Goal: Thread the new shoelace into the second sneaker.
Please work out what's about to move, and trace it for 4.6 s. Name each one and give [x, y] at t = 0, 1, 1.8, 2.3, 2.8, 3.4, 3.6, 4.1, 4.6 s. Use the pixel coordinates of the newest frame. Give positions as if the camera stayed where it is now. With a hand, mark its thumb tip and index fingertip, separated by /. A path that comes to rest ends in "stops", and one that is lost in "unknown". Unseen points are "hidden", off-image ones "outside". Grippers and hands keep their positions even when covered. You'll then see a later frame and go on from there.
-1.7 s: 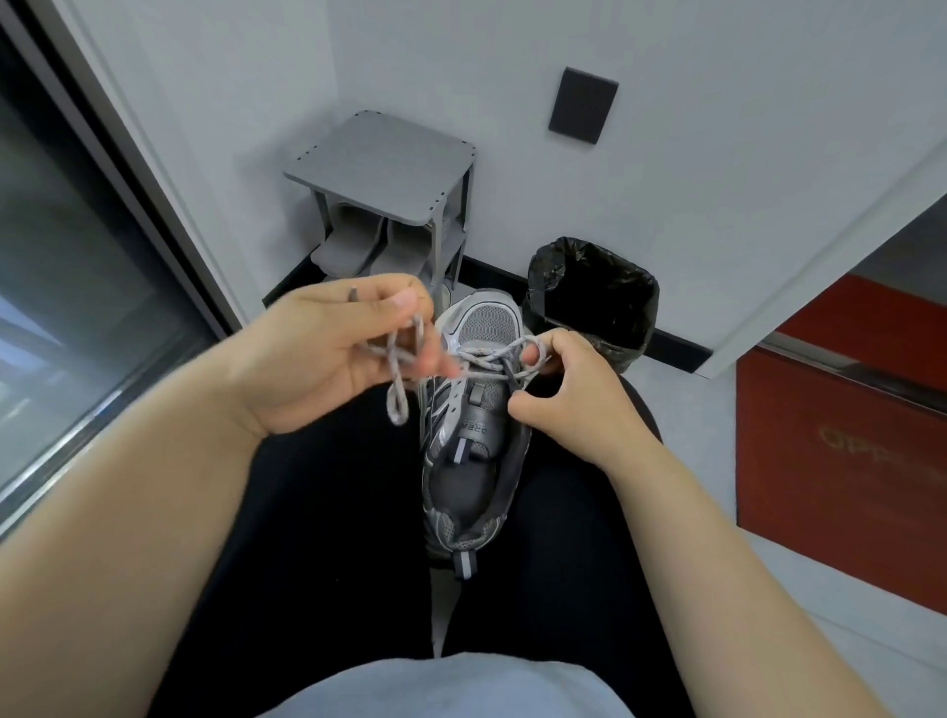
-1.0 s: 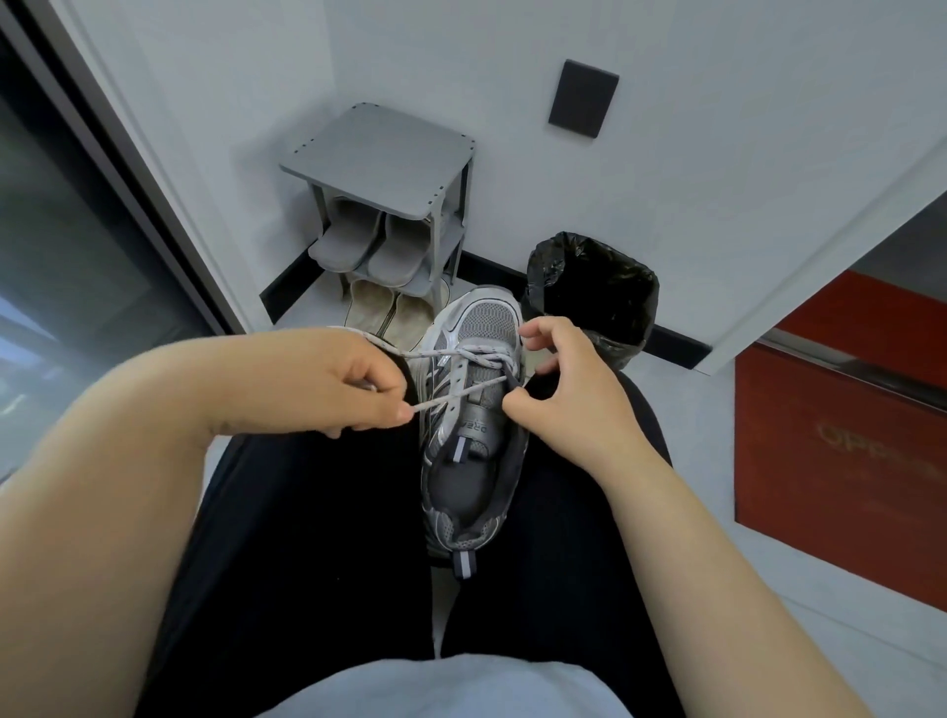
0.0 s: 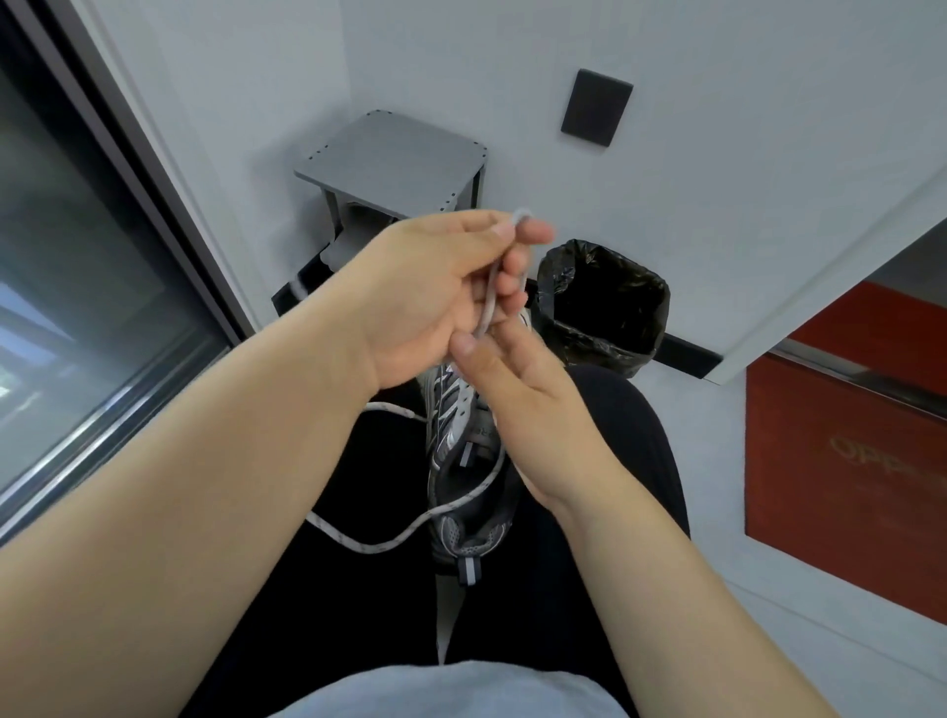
light gray shoelace: [490, 303] [483, 348] [460, 369] [460, 365] [464, 364] [501, 357] [476, 364] [493, 355] [464, 356]
left hand: [512, 233]/[559, 242] [473, 315]/[471, 325] [445, 358]/[441, 368] [443, 350]/[444, 360] [478, 360]/[449, 361] [460, 377]/[461, 347] [463, 379]/[459, 348] [461, 380]/[451, 366] [461, 381]/[448, 360]
right hand: [446, 339]/[432, 319] [511, 341]/[488, 331] [475, 378]/[462, 368] [460, 374]/[453, 360] [464, 371]/[460, 368] [613, 295]/[614, 303] [472, 369]/[475, 364] [599, 308]/[593, 317] [465, 363]/[469, 372]

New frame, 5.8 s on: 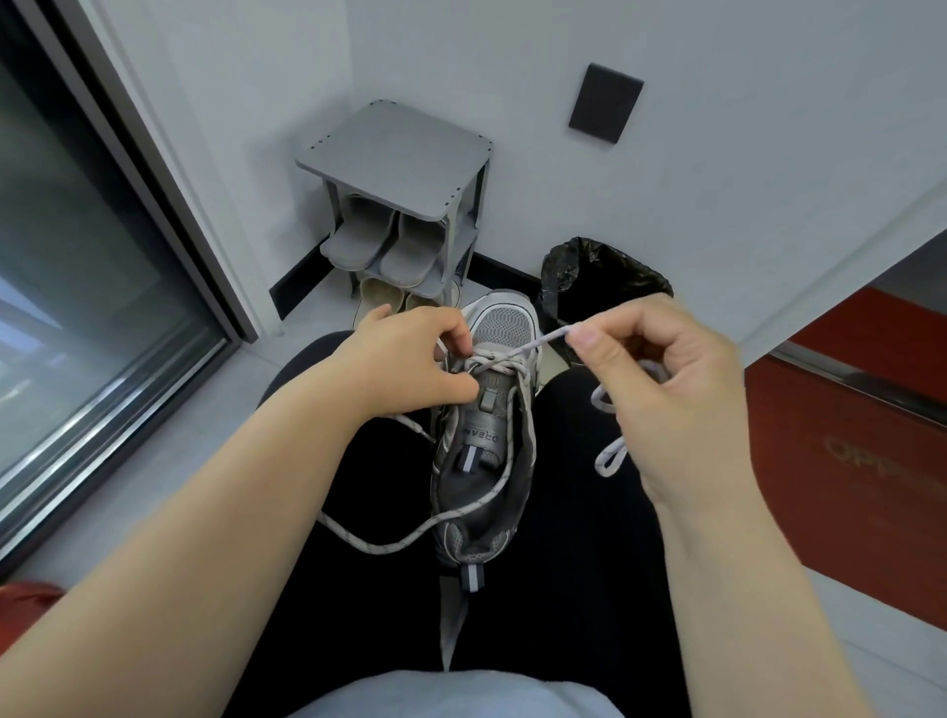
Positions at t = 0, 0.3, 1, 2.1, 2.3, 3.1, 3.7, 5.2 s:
gray and white sneaker: [482, 434] [485, 432] [494, 441] [489, 435] [489, 435] [499, 448] [497, 449] [485, 442]
light gray shoelace: [518, 354] [511, 478] [500, 511] [530, 376] [518, 378] [536, 374] [520, 372] [504, 378]
left hand: [477, 383]/[474, 355] [487, 373]/[473, 364] [510, 426]/[502, 377] [446, 500]/[456, 477] [423, 355]/[414, 369] [524, 395]/[523, 376] [507, 379]/[524, 375] [512, 387]/[450, 415]
right hand: [570, 321]/[568, 335] [708, 306]/[660, 351] [550, 380]/[539, 375] [607, 366]/[609, 386] [611, 358]/[605, 331] [540, 393]/[532, 387] [531, 383]/[520, 388] [523, 409]/[573, 388]

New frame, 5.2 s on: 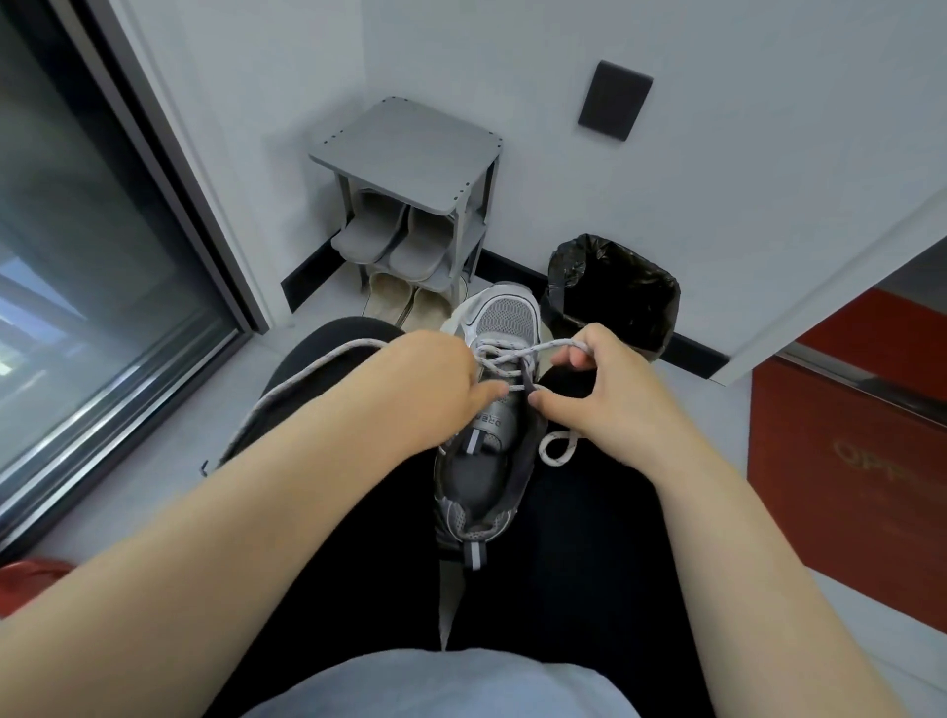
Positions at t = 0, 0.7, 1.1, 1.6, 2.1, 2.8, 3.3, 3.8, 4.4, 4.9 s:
light gray shoelace: [506, 361] [512, 363] [521, 360] [538, 363] [531, 362] [509, 361] [487, 374] [460, 424] [492, 265] [475, 280]
left hand: [514, 370]/[452, 395] [511, 365]/[470, 368] [503, 338]/[524, 375] [530, 366]/[520, 368] [504, 371]/[508, 375] [483, 330]/[474, 346] [439, 338]/[447, 338] [475, 339]/[459, 367] [506, 228]/[544, 235] [436, 196]/[452, 172]
right hand: [524, 393]/[573, 372] [534, 393]/[569, 300] [530, 395]/[551, 317] [528, 375]/[537, 375] [532, 377]/[542, 387] [522, 399]/[539, 384] [527, 399]/[532, 367] [502, 423]/[511, 427] [454, 330]/[448, 292] [503, 302]/[478, 326]

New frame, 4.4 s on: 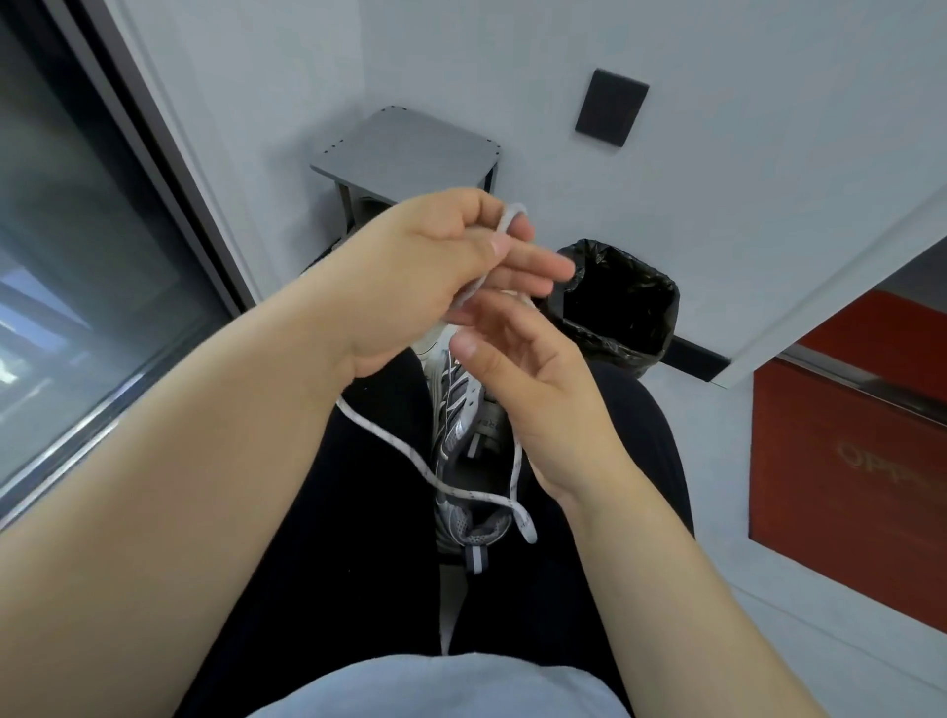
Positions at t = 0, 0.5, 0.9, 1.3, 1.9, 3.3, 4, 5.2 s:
gray and white sneaker: [475, 428] [475, 428] [475, 428] [475, 428] [479, 423] [478, 424] [482, 426] [496, 394]
light gray shoelace: [488, 274] [472, 289] [448, 355] [489, 353] [472, 360] [478, 363] [484, 368] [546, 335]
left hand: [502, 238]/[539, 245] [434, 207]/[449, 184] [344, 273]/[368, 254] [488, 334]/[496, 347] [470, 359]/[473, 355] [474, 380]/[490, 320] [492, 376]/[478, 354] [576, 517]/[533, 420]
right hand: [452, 339]/[446, 301] [500, 310]/[476, 334] [544, 370]/[509, 354] [498, 353]/[485, 342] [488, 380]/[478, 372] [471, 379]/[472, 385] [483, 381]/[482, 380] [679, 325]/[651, 284]

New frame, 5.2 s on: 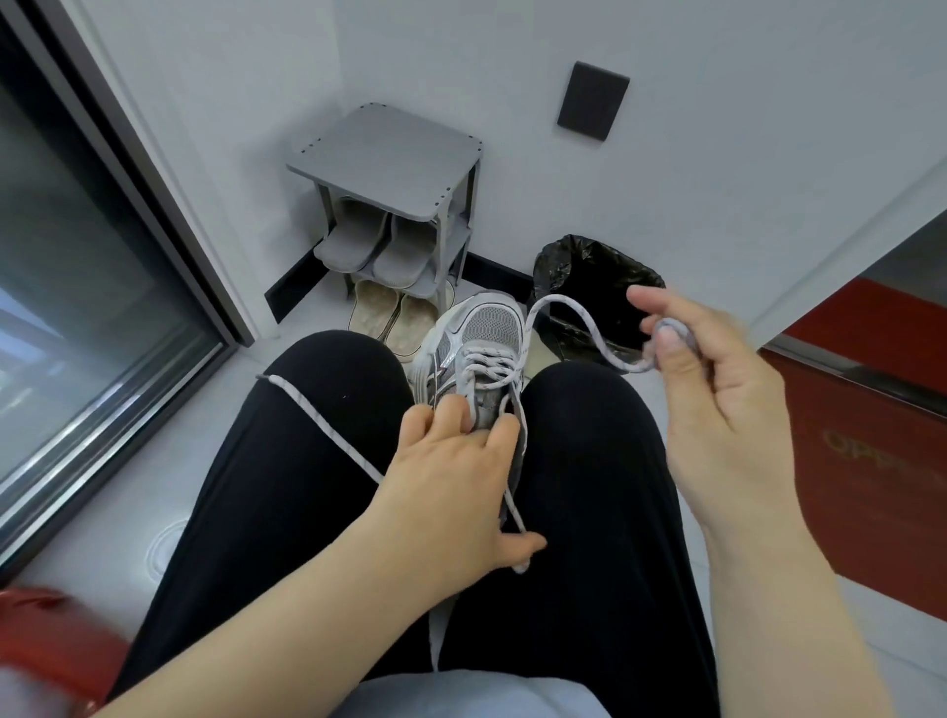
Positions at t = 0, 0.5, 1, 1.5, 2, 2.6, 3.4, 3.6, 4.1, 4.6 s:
gray and white sneaker: [479, 400] [478, 402] [473, 418] [474, 428] [490, 438] [494, 440] [486, 437] [472, 435] stops
light gray shoelace: [525, 340] [526, 333] [524, 354] [484, 372] [498, 363] [503, 362] [495, 363] [483, 363] [476, 381] [496, 379]
left hand: [562, 525]/[517, 426] [559, 549]/[513, 449] [542, 564]/[539, 478] [438, 351]/[425, 350] [529, 403]/[507, 392] [488, 388]/[503, 375] [484, 400]/[484, 400] [467, 400]/[464, 403] [419, 375]/[423, 387] [476, 375]/[459, 386]
right hand: [660, 327]/[631, 286] [705, 358]/[640, 320] [594, 380]/[561, 359] [524, 403]/[516, 403] [513, 399]/[503, 396] [508, 404]/[515, 393] [508, 358]/[530, 292] [500, 335]/[506, 345] [485, 421]/[542, 387] [506, 416]/[555, 398]

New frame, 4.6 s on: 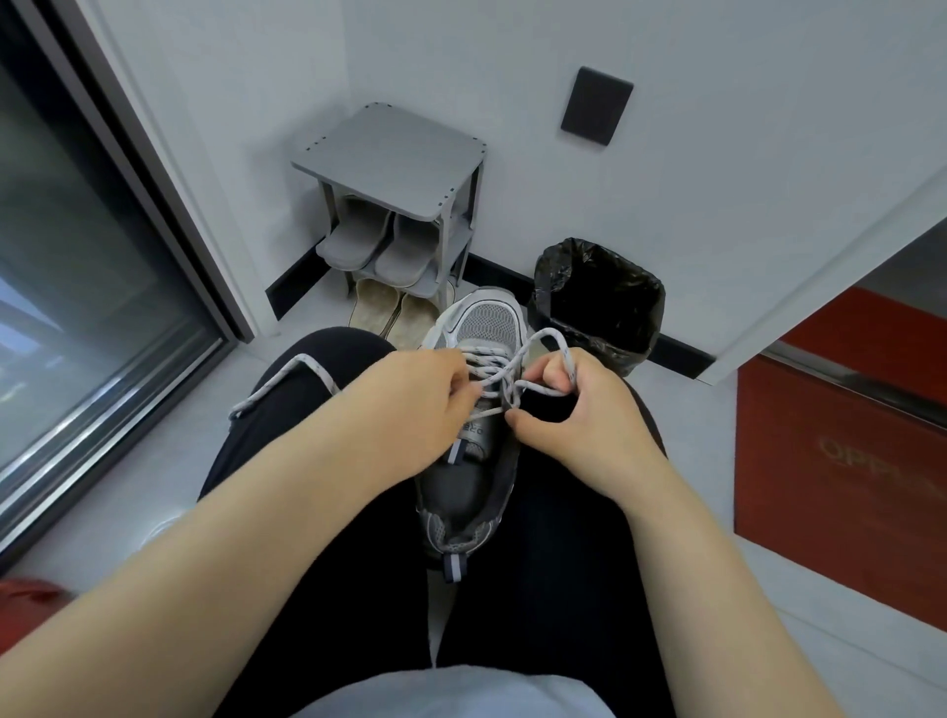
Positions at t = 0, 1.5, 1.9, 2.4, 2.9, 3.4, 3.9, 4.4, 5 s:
light gray shoelace: [500, 378] [472, 392] [469, 385] [459, 318] [444, 359] [466, 365] [458, 365] [465, 368] [460, 384]
left hand: [481, 373]/[463, 384] [446, 450]/[392, 477] [449, 373]/[435, 378] [464, 222]/[487, 230] [346, 273]/[373, 284] [444, 351]/[453, 360] [442, 376]/[453, 376] [450, 382]/[457, 386] [476, 405]/[449, 361]
right hand: [509, 414]/[558, 397] [504, 416]/[496, 376] [491, 429]/[488, 408] [444, 361]/[420, 350] [541, 371]/[516, 347] [481, 368]/[478, 362] [473, 397]/[465, 395] [457, 395]/[450, 386] [467, 391]/[470, 393]

